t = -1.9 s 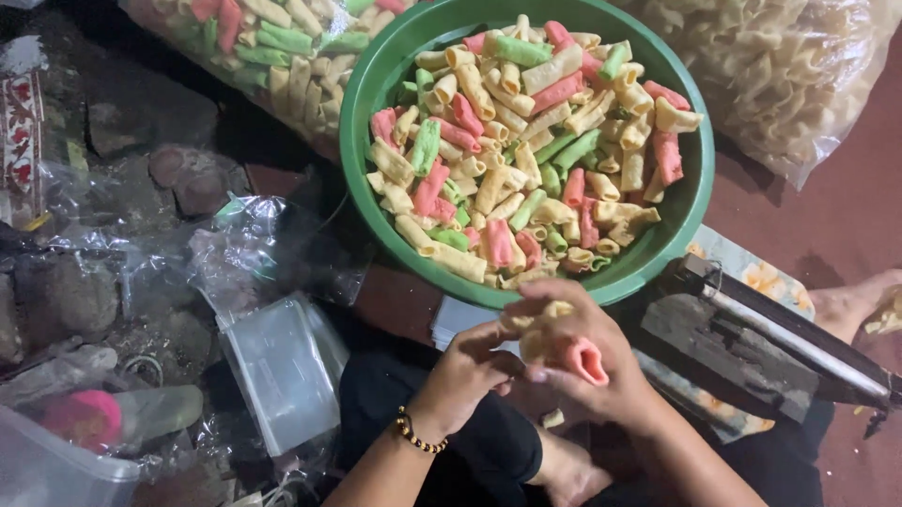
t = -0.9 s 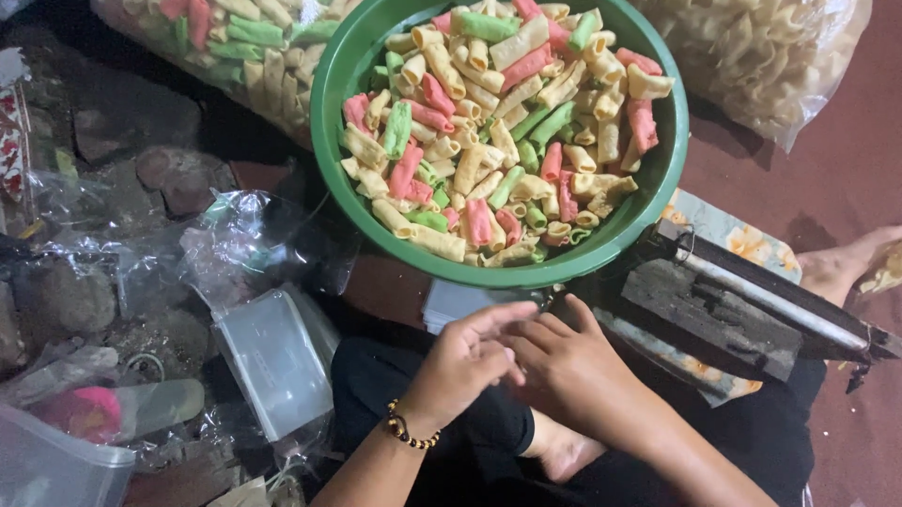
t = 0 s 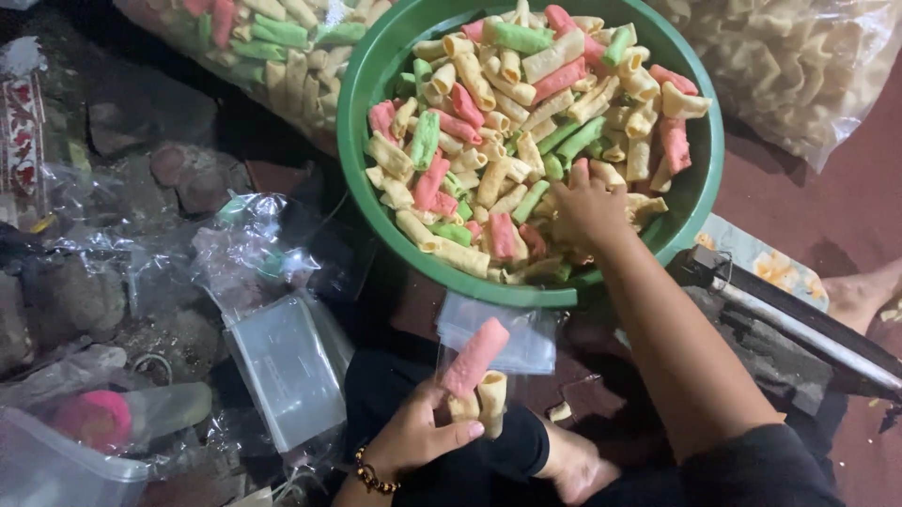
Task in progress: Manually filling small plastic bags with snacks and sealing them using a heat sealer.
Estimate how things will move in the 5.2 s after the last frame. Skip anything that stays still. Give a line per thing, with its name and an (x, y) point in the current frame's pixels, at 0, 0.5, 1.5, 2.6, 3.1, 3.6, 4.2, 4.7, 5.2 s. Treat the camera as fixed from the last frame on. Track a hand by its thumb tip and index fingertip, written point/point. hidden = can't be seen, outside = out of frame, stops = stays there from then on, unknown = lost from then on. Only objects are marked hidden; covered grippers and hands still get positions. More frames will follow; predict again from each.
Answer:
small clear plastic bag: (479, 380) (474, 362) (528, 462) (504, 408) (525, 412) (596, 434) (680, 442) (710, 440) (722, 388)
handful of pink and cream snack rolls: (476, 377) (475, 362) (519, 476) (498, 425) (520, 427) hidden hidden hidden hidden
left hand: (474, 434)/(485, 389) (470, 405)/(475, 347) (519, 485)/(544, 425) (519, 410)/(518, 365) (537, 392)/(543, 349) (587, 406)/(605, 369) (670, 446)/(671, 434) (679, 425)/(700, 410) (710, 319)/(710, 319)
right hand: (566, 217)/(560, 191) (579, 211)/(570, 202) (559, 241)/(553, 231) (570, 367)/(524, 353) (553, 378)/(545, 369) (648, 412)/(634, 403) (721, 475)/(710, 462) (750, 485)/(751, 466) (804, 360)/(796, 360)

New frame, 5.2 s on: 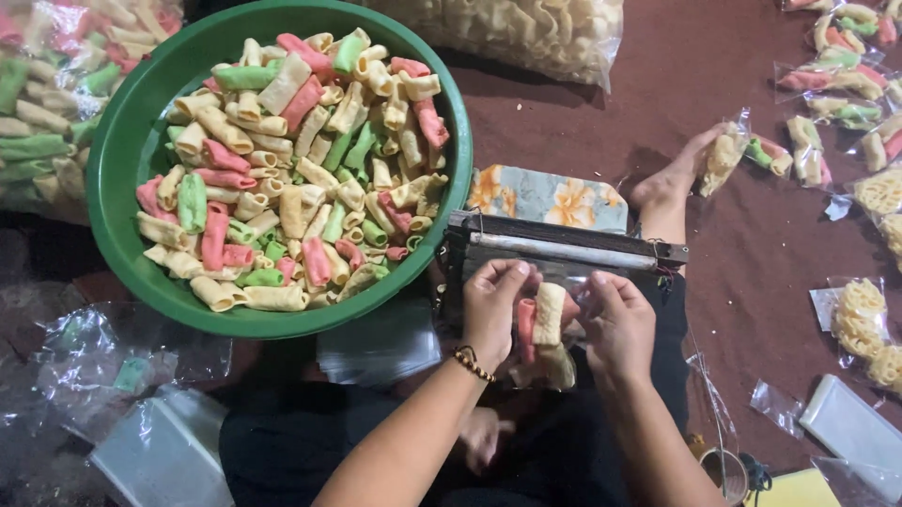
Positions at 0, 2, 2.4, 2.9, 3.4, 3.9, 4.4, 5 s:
small clear plastic bag: (547, 327) hidden (746, 241) (746, 241) hidden hidden hidden hidden
small clear plastic bag: hidden hidden hidden (407, 350) (443, 393) (417, 381) (313, 424) (301, 425)
left hand: (521, 268)/(522, 268) (448, 363)/(438, 341) (438, 338)/(416, 317) (448, 367)/(442, 332) (375, 388)/(360, 352) (324, 386)/(320, 353) (287, 426)/(273, 383) (259, 440)/(268, 425)
right hand: (600, 275)/(596, 278) (756, 350)/(712, 298) (520, 376)/(504, 356) (497, 377)/(488, 352) (489, 373)/(468, 366) (482, 357)/(477, 337) (362, 291)/(357, 283) (344, 267)/(356, 263)

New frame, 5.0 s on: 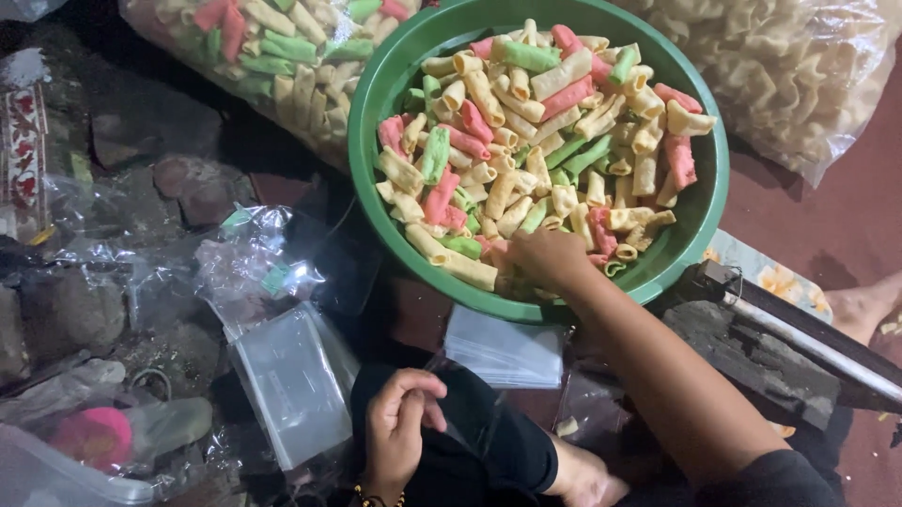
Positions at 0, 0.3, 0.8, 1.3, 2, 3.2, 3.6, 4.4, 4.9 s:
small clear plastic bag: (465, 401) (474, 396) (481, 395) (522, 383) (559, 410) (488, 396) (533, 412) outside (632, 490)
handful of pink and cream snack rolls: hidden (498, 237) (499, 224) (527, 366) hidden (489, 413) (530, 437) (596, 491) outside
cream snack roll: hidden hidden hidden hidden hidden hidden (560, 353) (601, 451) (621, 498)
left hand: (421, 399)/(436, 389) (441, 403)/(450, 398) (455, 383)/(470, 377) (519, 381)/(526, 327) (566, 418)/(576, 358) (491, 430)/(484, 347) (523, 438)/(534, 354) outside outside/(640, 483)
right hand: (520, 260)/(529, 261) (509, 234)/(511, 228) (511, 217)/(522, 223) (571, 377)/(538, 330) (572, 366)/(579, 357) (533, 252)/(537, 221) (610, 327)/(565, 329) outside outside

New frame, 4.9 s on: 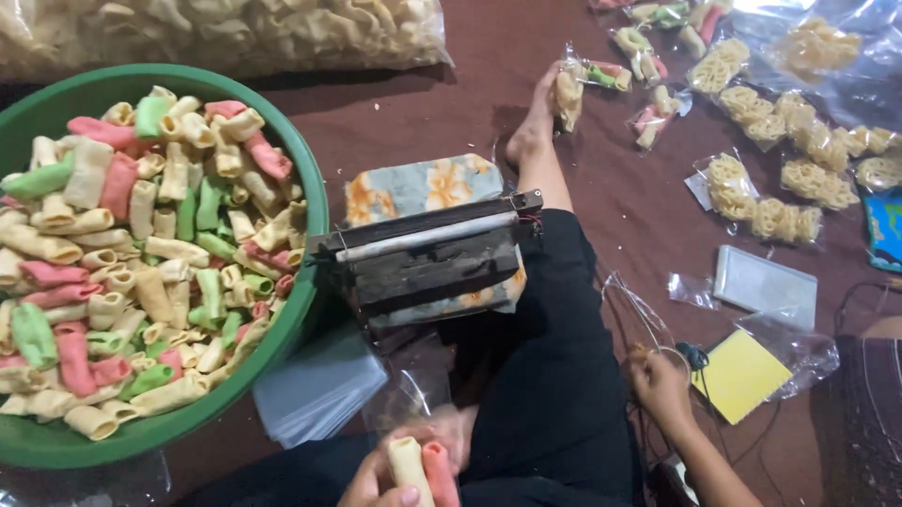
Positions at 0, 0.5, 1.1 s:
small clear plastic bag: (416, 451) (411, 452) (396, 451)
handful of pink and cream snack rolls: (426, 476) (425, 473) (407, 470)
cream snack roll: (409, 468) (404, 463) (386, 456)
left hand: (408, 497)/(425, 435) (407, 479)/(419, 420) (390, 468)/(396, 408)
right hand: (634, 371)/(633, 358) (636, 458)/(635, 421) (600, 385)/(602, 340)

